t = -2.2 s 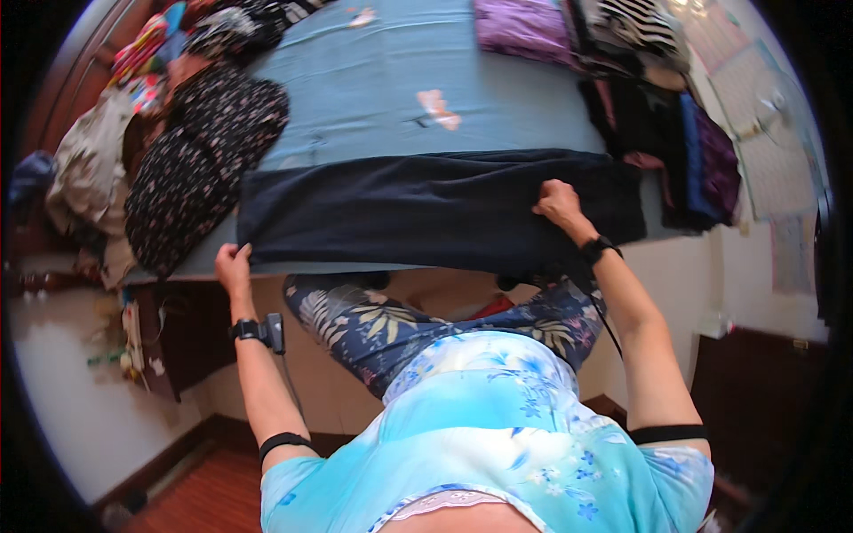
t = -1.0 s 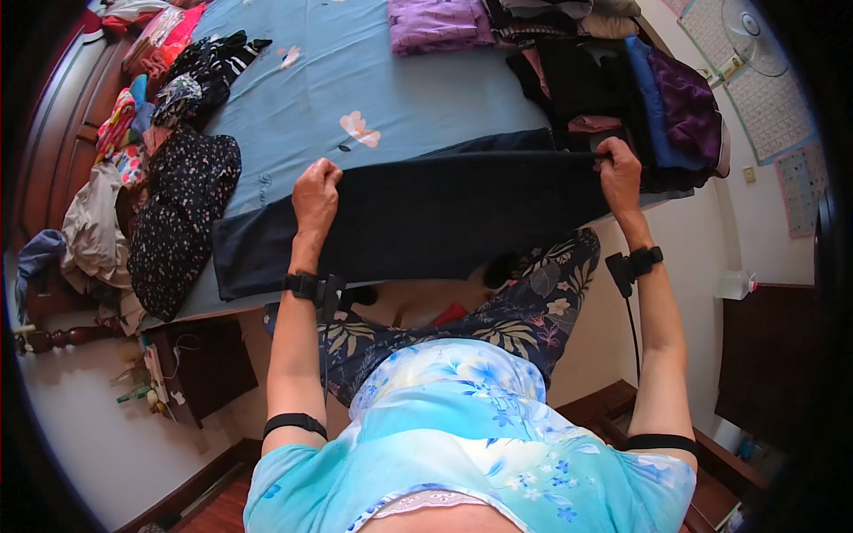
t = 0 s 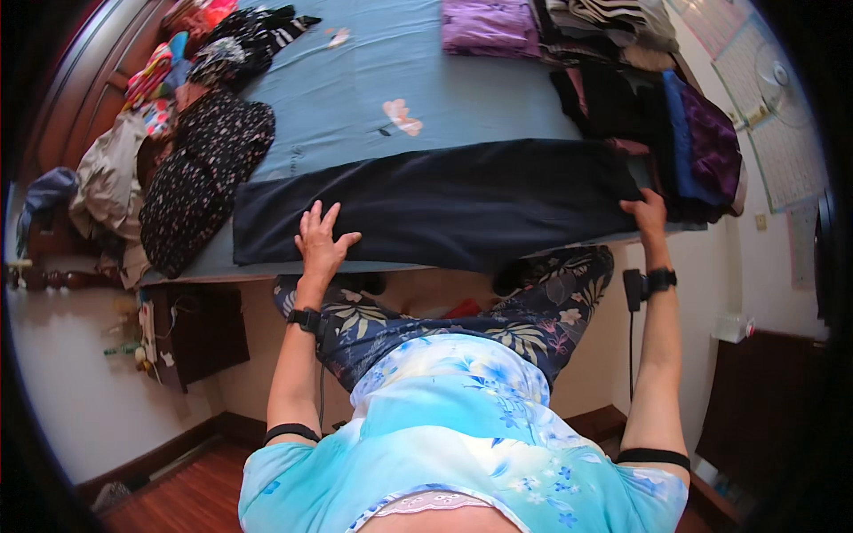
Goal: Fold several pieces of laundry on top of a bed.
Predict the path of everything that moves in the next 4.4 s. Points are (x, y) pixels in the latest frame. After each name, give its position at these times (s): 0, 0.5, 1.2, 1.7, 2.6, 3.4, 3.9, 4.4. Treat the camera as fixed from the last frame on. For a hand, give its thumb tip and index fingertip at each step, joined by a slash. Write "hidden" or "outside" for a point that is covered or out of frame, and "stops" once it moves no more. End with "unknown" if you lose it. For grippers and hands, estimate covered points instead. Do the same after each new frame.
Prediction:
dark navy trousers: (446, 204) (433, 215) (420, 208) (460, 206) (438, 205) (397, 206) (369, 222) (385, 230)
left hand: (356, 236)/(337, 204) (337, 226)/(316, 196) (267, 230)/(256, 230) (354, 230)/(343, 213) (227, 234)/(221, 233) (268, 203)/(257, 202) (230, 199)/(224, 194) (236, 222)/(234, 216)
right hand: (623, 205)/(631, 194) (583, 203)/(586, 171) (508, 188)/(514, 161) (341, 197)/(351, 205) (377, 217)/(383, 198) (387, 202)/(396, 196) (283, 291)/(277, 275) (310, 285)/(303, 279)

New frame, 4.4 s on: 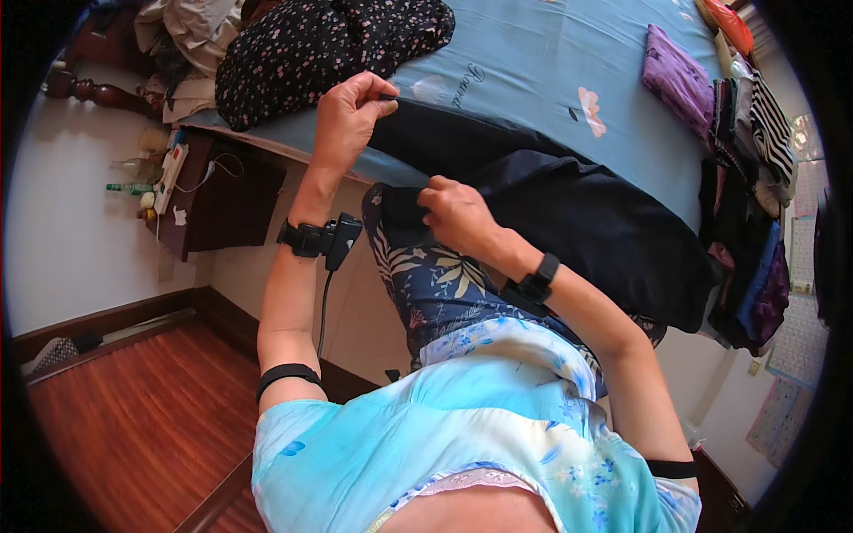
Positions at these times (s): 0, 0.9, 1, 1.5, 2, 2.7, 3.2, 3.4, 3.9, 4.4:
dark navy trousers: (560, 213) (560, 210) (562, 209) (590, 214) (593, 220) (595, 220) (593, 216) (599, 220) (608, 213) (611, 242)
left hand: (391, 105)/(395, 97) (392, 128)/(393, 123) (396, 130)/(397, 126) (408, 140)/(411, 122) (413, 116)/(418, 111) (422, 114)/(424, 111) (438, 115)/(442, 112) (402, 107)/(401, 104) (438, 184)/(440, 180) (396, 124)/(391, 110)
right hand: (432, 217)/(428, 206) (427, 160)/(424, 150) (433, 155)/(430, 143) (443, 154)/(450, 134) (457, 141)/(459, 134) (458, 140)/(460, 111) (462, 144)/(476, 124) (484, 130)/(502, 114) (490, 119)/(509, 103) (519, 131)/(521, 104)

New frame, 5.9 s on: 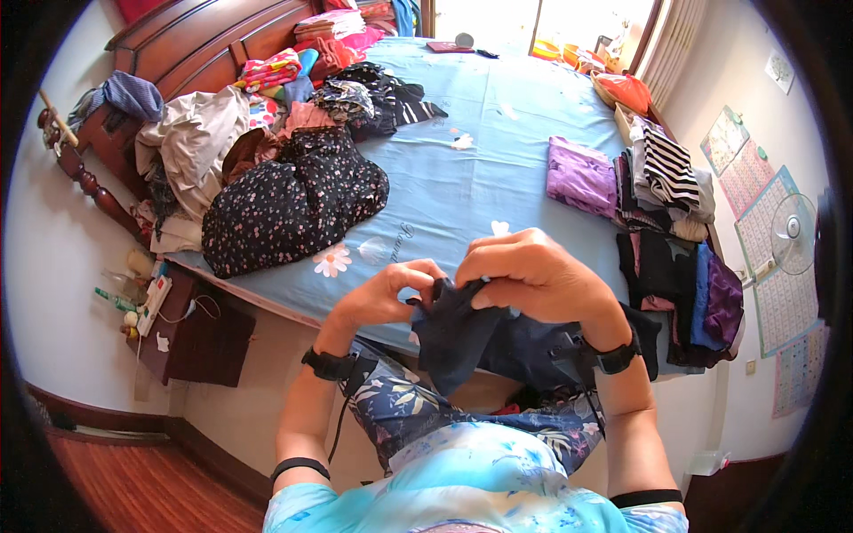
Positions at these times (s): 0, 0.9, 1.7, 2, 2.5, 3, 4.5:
dark navy trousers: (520, 346) (468, 329) (474, 330) (469, 329) (497, 331) (523, 336) (566, 344)
left hand: (420, 319)/(423, 309) (312, 317)/(302, 320) (331, 273)/(321, 272) (318, 279)/(305, 284) (313, 319)/(307, 315) (448, 305)/(439, 292) (492, 361)/(479, 363)
right hand: (479, 300)/(466, 285) (460, 268)/(458, 256) (509, 291)/(509, 288) (504, 298)/(504, 288) (577, 320)/(584, 304) (519, 302)/(509, 312) (635, 360)/(656, 348)

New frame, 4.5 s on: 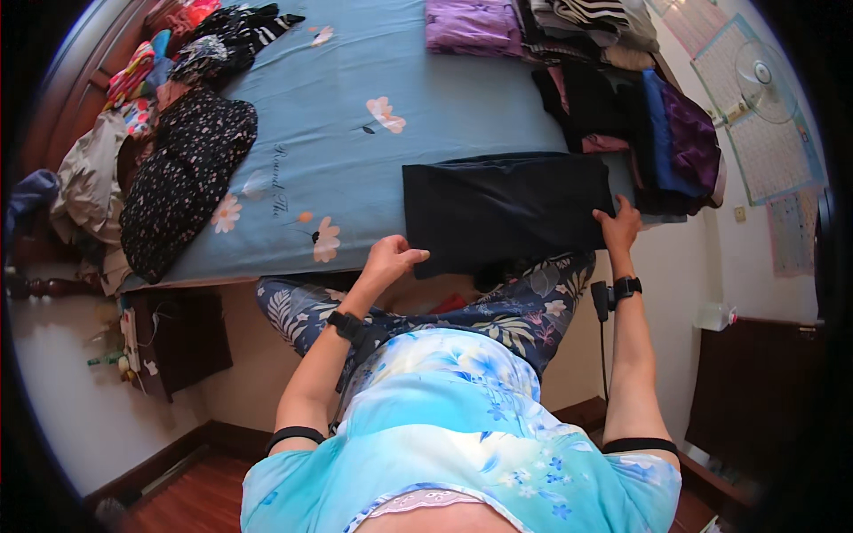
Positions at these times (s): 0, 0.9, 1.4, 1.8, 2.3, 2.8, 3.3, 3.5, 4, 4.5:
dark navy trousers: (507, 211) (420, 148) (394, 155) (386, 170) (393, 194) (400, 194) stops
left hand: (421, 252)/(408, 257) (293, 158)/(283, 155) (294, 206)/(298, 214) (292, 212)/(292, 208) (294, 235)/(286, 228) (352, 246)/(322, 204) stops
right hand: (602, 214)/(624, 198) (557, 133)/(555, 122) (501, 166)/(526, 162) (510, 166)/(525, 171) (495, 150)/(504, 148) (368, 152)/(372, 144) (365, 153)/(372, 146) (367, 153)/(374, 143) (438, 148)/(442, 138) (483, 137)/(493, 132)

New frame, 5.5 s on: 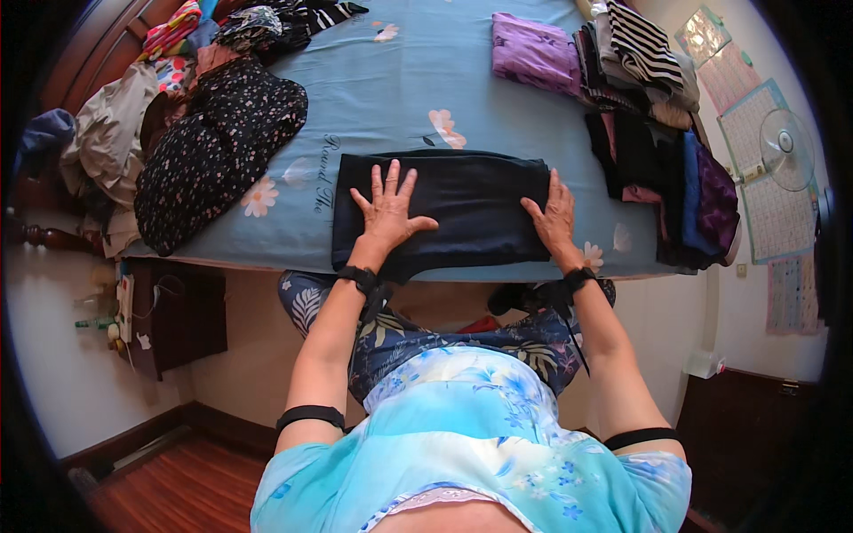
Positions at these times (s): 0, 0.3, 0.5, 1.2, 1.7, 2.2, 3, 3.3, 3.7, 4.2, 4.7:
dark navy trousers: (446, 211) (444, 208) (439, 208) (381, 214) (384, 206) (450, 202) (627, 123) (641, 150) stops
left hand: (435, 222)/(413, 171) (460, 260)/(466, 208) (457, 241)/(453, 202) (357, 222)/(347, 207) (344, 222)/(339, 228) (344, 228)/(334, 231) (341, 232)/(327, 238) (346, 233)/(330, 236) (361, 236)/(345, 232) (276, 256)/(267, 259) (272, 254)/(271, 261)
right hand: (524, 198)/(552, 169) (539, 216)/(565, 199) (538, 208)/(543, 202) (420, 213)/(441, 194) (431, 221)/(430, 212) (490, 224)/(484, 226) (652, 136)/(645, 130) (644, 188)/(638, 194) (455, 201)/(460, 165) (427, 267)/(416, 225) (428, 272)/(408, 258)

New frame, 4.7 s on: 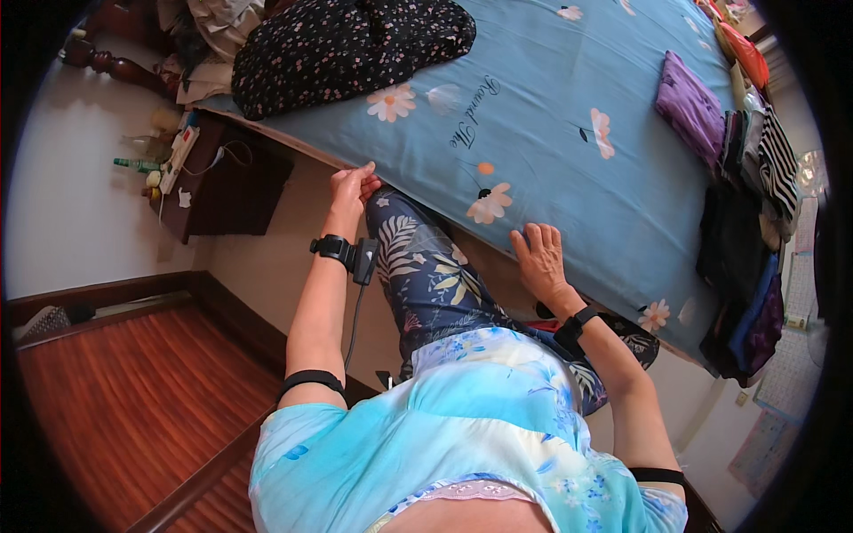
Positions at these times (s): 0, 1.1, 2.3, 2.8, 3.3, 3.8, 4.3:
black floral-print garment: (349, 51) (349, 51) (349, 51) (352, 33) (519, 167) (525, 176) (527, 175)
left hand: (372, 164)/(367, 170) (360, 156)/(354, 166) (364, 89)/(346, 58) (351, 63)/(346, 66) (607, 251)/(611, 243) (435, 170)/(405, 147) (437, 161)/(418, 165)
right hand: (524, 254)/(514, 232) (500, 249)/(500, 248) (524, 210)/(521, 226) (519, 211)/(518, 227) (553, 226)/(537, 231) (546, 233)/(527, 236) (546, 278)/(547, 283)

